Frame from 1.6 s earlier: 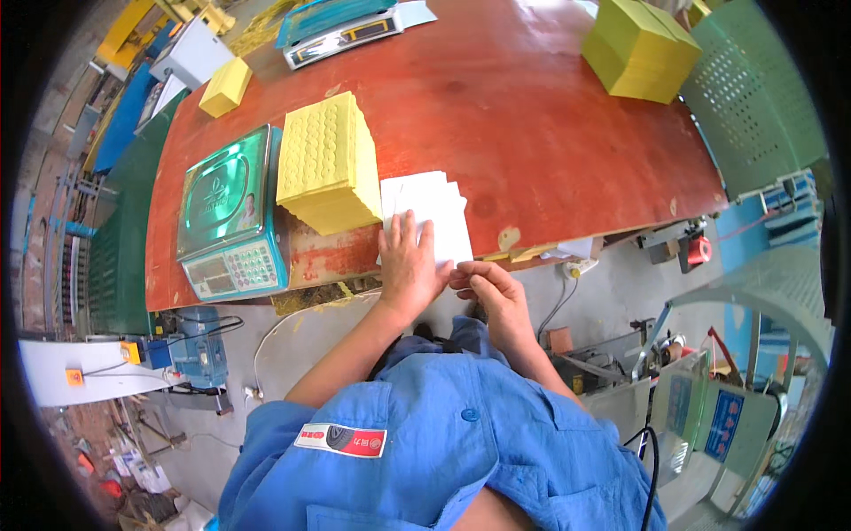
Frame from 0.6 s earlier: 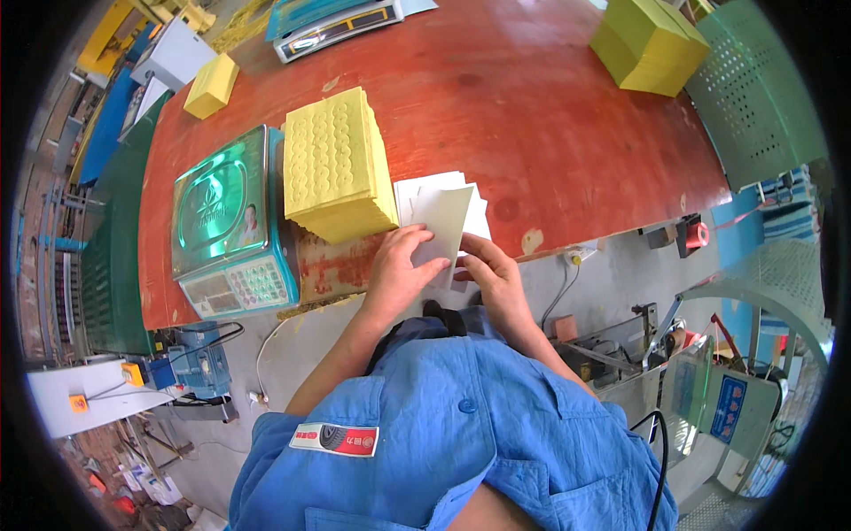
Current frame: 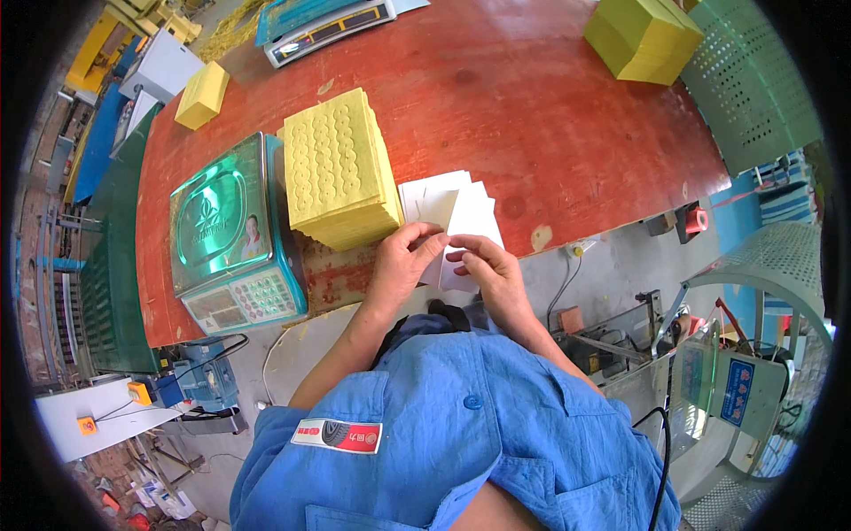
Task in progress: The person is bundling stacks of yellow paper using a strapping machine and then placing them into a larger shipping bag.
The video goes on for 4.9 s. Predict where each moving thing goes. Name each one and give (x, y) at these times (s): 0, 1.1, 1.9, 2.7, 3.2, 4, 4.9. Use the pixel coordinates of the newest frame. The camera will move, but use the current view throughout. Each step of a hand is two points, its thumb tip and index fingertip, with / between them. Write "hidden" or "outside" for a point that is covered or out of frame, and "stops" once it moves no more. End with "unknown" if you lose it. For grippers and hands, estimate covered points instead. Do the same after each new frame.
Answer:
stack of yellow paper: (628, 42) (628, 42) (628, 42) (628, 42) (628, 42) (591, 69) (571, 161)
white paper sheet: (449, 232) (457, 235) (450, 220) (661, 7) (641, 3) (635, 23) (654, 129)
white paper sheet: (472, 232) (480, 240) (477, 238) (685, 88) (682, 59) (652, 80) (638, 211)
left hand: (444, 238)/(442, 234) (454, 245)/(450, 248) (443, 250)/(440, 250) (638, 15)/(639, 18) outside/(624, 1) (639, 11)/outside (662, 116)/(669, 91)
right hand: (467, 258)/(453, 242) (484, 272)/(480, 254) (487, 249)/(495, 245) (694, 106)/(691, 103) (689, 76)/(687, 71) (660, 87)/(659, 90) (652, 218)/(646, 207)

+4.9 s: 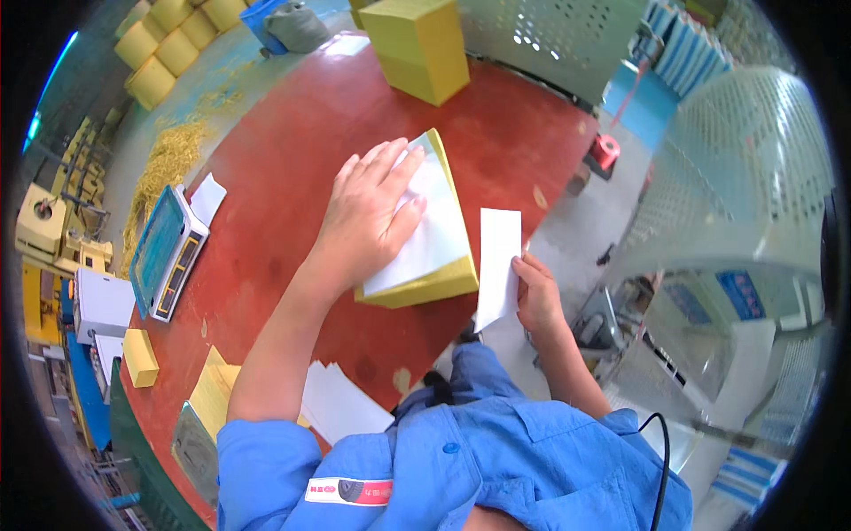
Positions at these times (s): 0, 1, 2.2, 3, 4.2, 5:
stack of yellow paper: (423, 246) (416, 281) (567, 380) (576, 387) (610, 376) (629, 377)
white paper sheet: (419, 226) (352, 322) hidden hidden hidden hidden
white paper sheet: (499, 265) (527, 334) (673, 436) (675, 449) hidden hidden
left hand: (417, 205)/(416, 155) (347, 341)/(351, 301) (611, 407)/(608, 393) (643, 413)/(638, 398) (642, 433)/(663, 405) (661, 430)/(669, 413)
right hand: (516, 262)/(505, 255) (516, 340)/(502, 325) (673, 441)/(679, 416) (686, 439)/(679, 429) (694, 439)/(697, 437) (716, 430)/(733, 415)

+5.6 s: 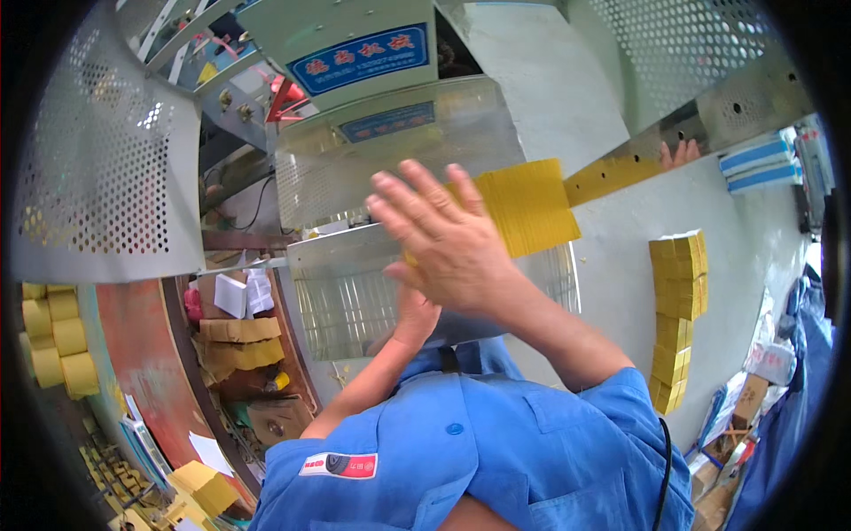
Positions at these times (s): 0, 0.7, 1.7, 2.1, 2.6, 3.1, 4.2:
stack of yellow paper: (497, 215) (481, 220) (451, 261) (448, 262) (451, 259) (455, 208) (457, 201)
left hand: (449, 275)/(435, 251) (444, 277)/(428, 250) (364, 256)/(382, 258) (366, 261)/(376, 246) (378, 268)/(399, 249) (391, 205)/(397, 183) (400, 214)/(391, 188)
right hand: (390, 270)/(379, 202) (567, 238)/(551, 223) (529, 246)/(515, 236) (524, 245)/(512, 224) (518, 241)/(510, 212) (525, 195)/(514, 170) (520, 191)/(514, 165)

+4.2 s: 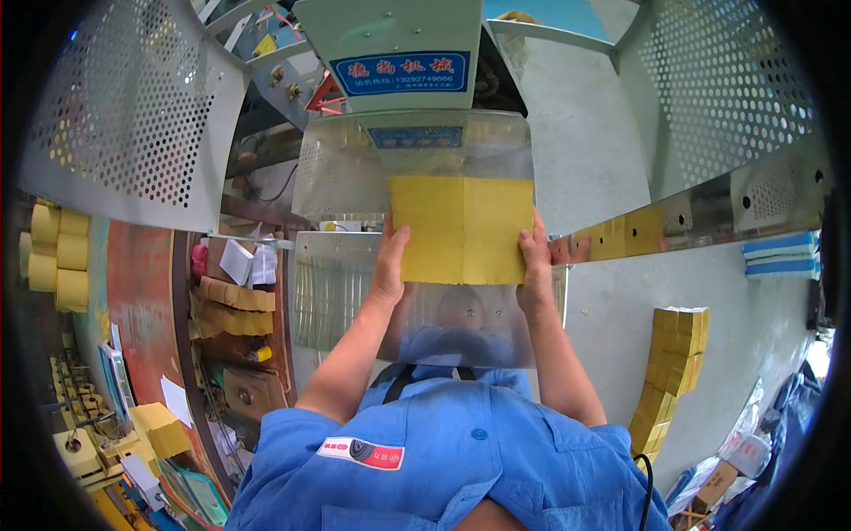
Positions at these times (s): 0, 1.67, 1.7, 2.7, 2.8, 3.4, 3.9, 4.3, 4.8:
stack of yellow paper: (463, 230) (450, 265) (451, 265) (450, 267) (452, 266) (448, 265) (444, 269) (456, 287) (446, 292)
left hand: (406, 229)/(404, 203) (391, 272)/(394, 258) (389, 277)/(391, 264) (386, 272)/(380, 264) (378, 266)/(376, 259) (376, 263)/(377, 261) (377, 264)/(389, 264) (384, 276)/(390, 275) (380, 281)/(387, 279)
right hand: (525, 234)/(527, 208) (510, 256)/(507, 233) (507, 261)/(506, 238) (511, 264)/(516, 238) (522, 257)/(522, 233) (512, 261)/(508, 253) (516, 258)/(503, 248) (528, 282)/(517, 272) (521, 290)/(508, 281)

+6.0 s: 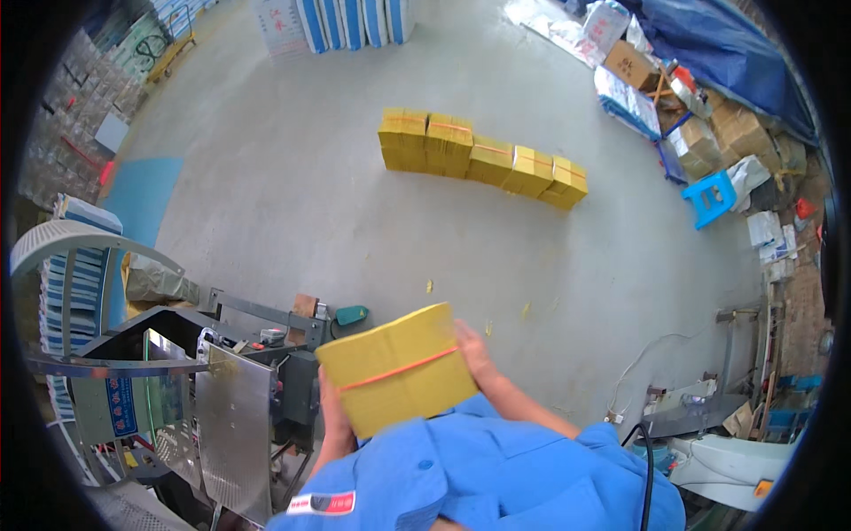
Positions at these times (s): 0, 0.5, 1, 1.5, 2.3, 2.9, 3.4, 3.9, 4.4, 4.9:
stack of yellow paper: (396, 369) (506, 235) (516, 150) (503, 145) (490, 150) stops
left hand: (339, 372)/(344, 362) (455, 194)/(463, 196) (494, 116)/(488, 121) (490, 131)/(477, 136) (497, 135)/(492, 141) (414, 100)/(421, 102) (424, 200)/(424, 194) (484, 400)/(479, 387) (394, 486)/(385, 479) outside/(308, 523)
right hand: (449, 334)/(444, 327) (554, 225)/(540, 224) (549, 157)/(538, 160) (530, 144)/(522, 150) (515, 134)/(511, 142) (447, 71)/(432, 75) (406, 150)/(410, 173) (480, 384)/(495, 394) (383, 479)/(395, 490) outside

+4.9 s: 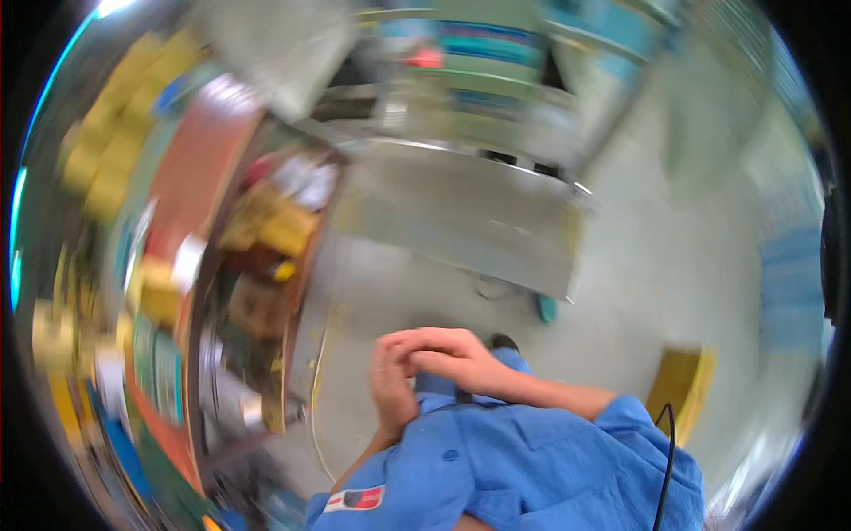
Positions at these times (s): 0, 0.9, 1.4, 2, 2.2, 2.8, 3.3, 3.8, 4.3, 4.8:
left hand: (397, 346)/(413, 339) (573, 282)/(583, 275) (566, 283)/(574, 279) (564, 274)/(571, 272) (570, 287)/(576, 287) (521, 466)/(522, 463) (523, 466)/(519, 460) outside outside outside
right hand: (417, 358)/(398, 357) (581, 283)/(577, 276) (547, 269)/(553, 255) (565, 301)/(564, 292) (552, 329)/(550, 318) (494, 510)/(498, 500) outside outside outside unknown

